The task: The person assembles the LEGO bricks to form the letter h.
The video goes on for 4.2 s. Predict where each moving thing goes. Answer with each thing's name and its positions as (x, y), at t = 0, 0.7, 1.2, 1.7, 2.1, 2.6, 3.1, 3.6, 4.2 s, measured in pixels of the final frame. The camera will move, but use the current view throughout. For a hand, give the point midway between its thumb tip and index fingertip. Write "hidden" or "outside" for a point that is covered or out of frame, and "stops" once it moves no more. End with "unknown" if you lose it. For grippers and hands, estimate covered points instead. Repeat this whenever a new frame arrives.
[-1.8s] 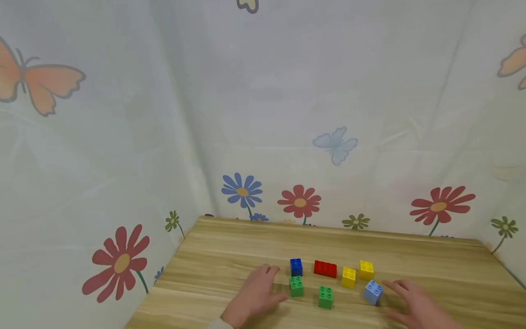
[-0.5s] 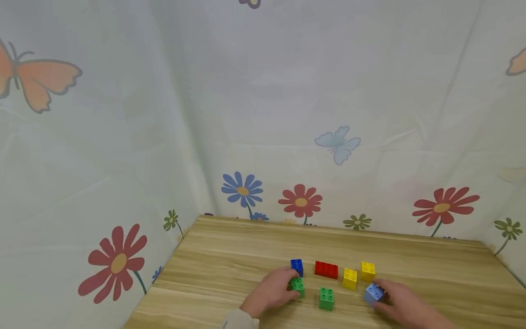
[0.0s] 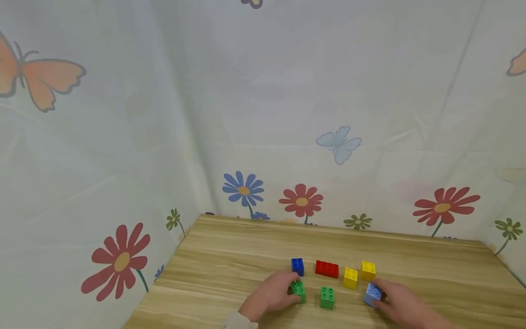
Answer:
green square brick: (298, 292) (299, 297) (300, 298) (301, 303) (302, 309) (307, 315) (307, 317) (308, 322) (309, 328)
light blue square brick: (373, 294) (366, 302) (357, 306) (347, 309) (337, 313) (326, 315) (318, 312) (314, 314) (313, 315)
left hand: (296, 288) (297, 293) (297, 296) (298, 301) (300, 306) (302, 312) (308, 316) (314, 316) (312, 318)
right hand: (361, 293) (353, 300) (344, 303) (333, 306) (325, 310) (316, 312) (307, 309) (302, 309) (302, 311)

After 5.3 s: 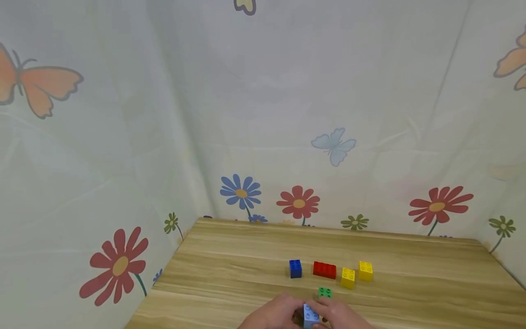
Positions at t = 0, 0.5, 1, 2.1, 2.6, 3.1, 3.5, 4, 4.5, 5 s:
green square brick: hidden hidden hidden hidden hidden hidden (297, 316) (286, 303) (274, 286) (268, 274)
light blue square brick: (311, 315) (311, 315) (311, 315) (311, 315) (311, 315) (305, 311) (295, 301) (283, 289) (271, 273) (264, 262)
left hand: (308, 319) (307, 320) (306, 320) (306, 321) (309, 321) (302, 315) (290, 308) (279, 296) (267, 280) (260, 267)
right hand: (300, 310) (300, 311) (300, 310) (300, 311) (299, 310) (309, 307) (316, 310) (325, 304) (330, 300) (332, 298)

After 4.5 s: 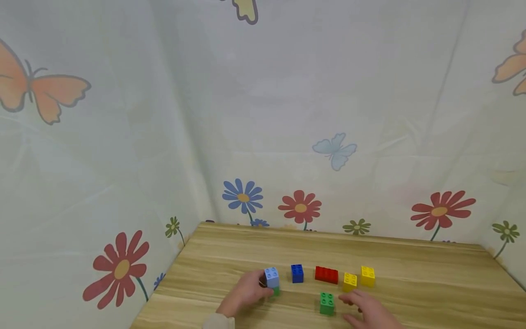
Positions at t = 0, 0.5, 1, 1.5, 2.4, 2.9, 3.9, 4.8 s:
green square brick: (275, 291) (270, 278) (267, 271) (265, 268) stops
light blue square brick: (272, 277) (266, 266) (263, 260) stops
left hand: (268, 284) (262, 271) (259, 266) (257, 264) (269, 281) (285, 274) (293, 270) (292, 272)
right hand: (332, 305) (334, 303) (335, 305) (335, 306) (325, 300) (319, 296) (315, 297) (312, 293)

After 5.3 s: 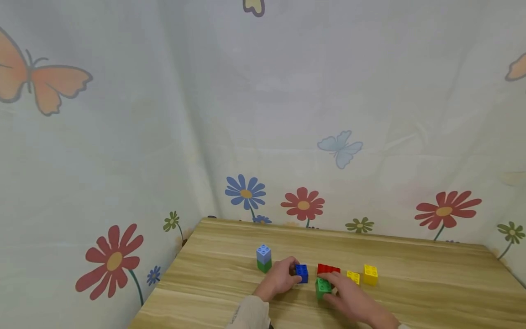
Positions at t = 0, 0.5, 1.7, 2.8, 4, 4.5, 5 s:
green square brick: (324, 288) (320, 280) (307, 265) (303, 266) stops
right hand: (312, 282) (309, 276) (299, 260) (295, 261) stops

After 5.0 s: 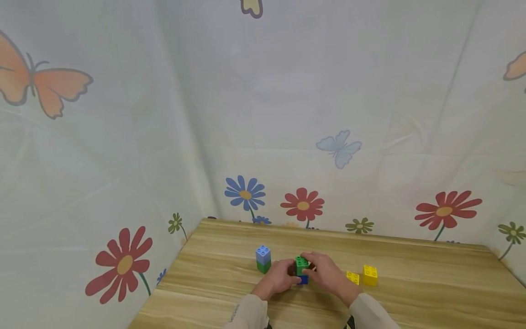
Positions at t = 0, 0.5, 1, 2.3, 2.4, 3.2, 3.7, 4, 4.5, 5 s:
green square brick: (264, 267) (264, 267) (264, 267) (264, 267) (264, 267) (266, 265) (267, 268) (267, 269) (269, 273) (273, 282)
light blue square brick: (263, 254) (263, 254) (263, 254) (263, 254) (263, 254) (263, 255) (264, 255) (263, 256) (266, 260) (270, 267)
left hand: (295, 272) (295, 271) (294, 271) (256, 269) (255, 266) (260, 256) (261, 256) (261, 258) (262, 263) (267, 270)
right hand: (294, 261) (294, 261) (295, 259) (322, 269) (321, 269) (316, 269) (314, 270) (314, 273) (312, 273) (310, 276)

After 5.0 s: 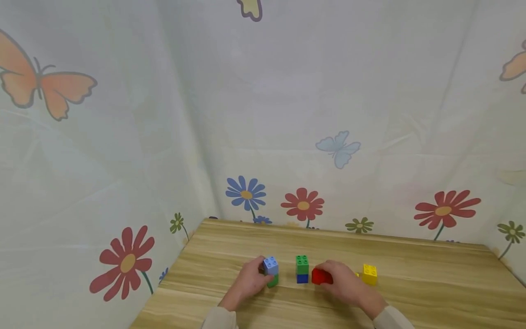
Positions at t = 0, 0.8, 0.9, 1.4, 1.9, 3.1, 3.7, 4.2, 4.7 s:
green square brick: (273, 281) (286, 295) (288, 297) (298, 304) (305, 310) (311, 314) stops
light blue square brick: (270, 266) (284, 281) (286, 282) (296, 289) (303, 294) (311, 303) stops
long red brick: (321, 276) (325, 281) (325, 282) (322, 283) (318, 285) (316, 289) stops
left hand: (268, 269) (281, 283) (283, 286) (292, 292) (301, 295) (307, 296) stops
right hand: (310, 275) (312, 279) (312, 280) (309, 280) (305, 282) (301, 285) stops

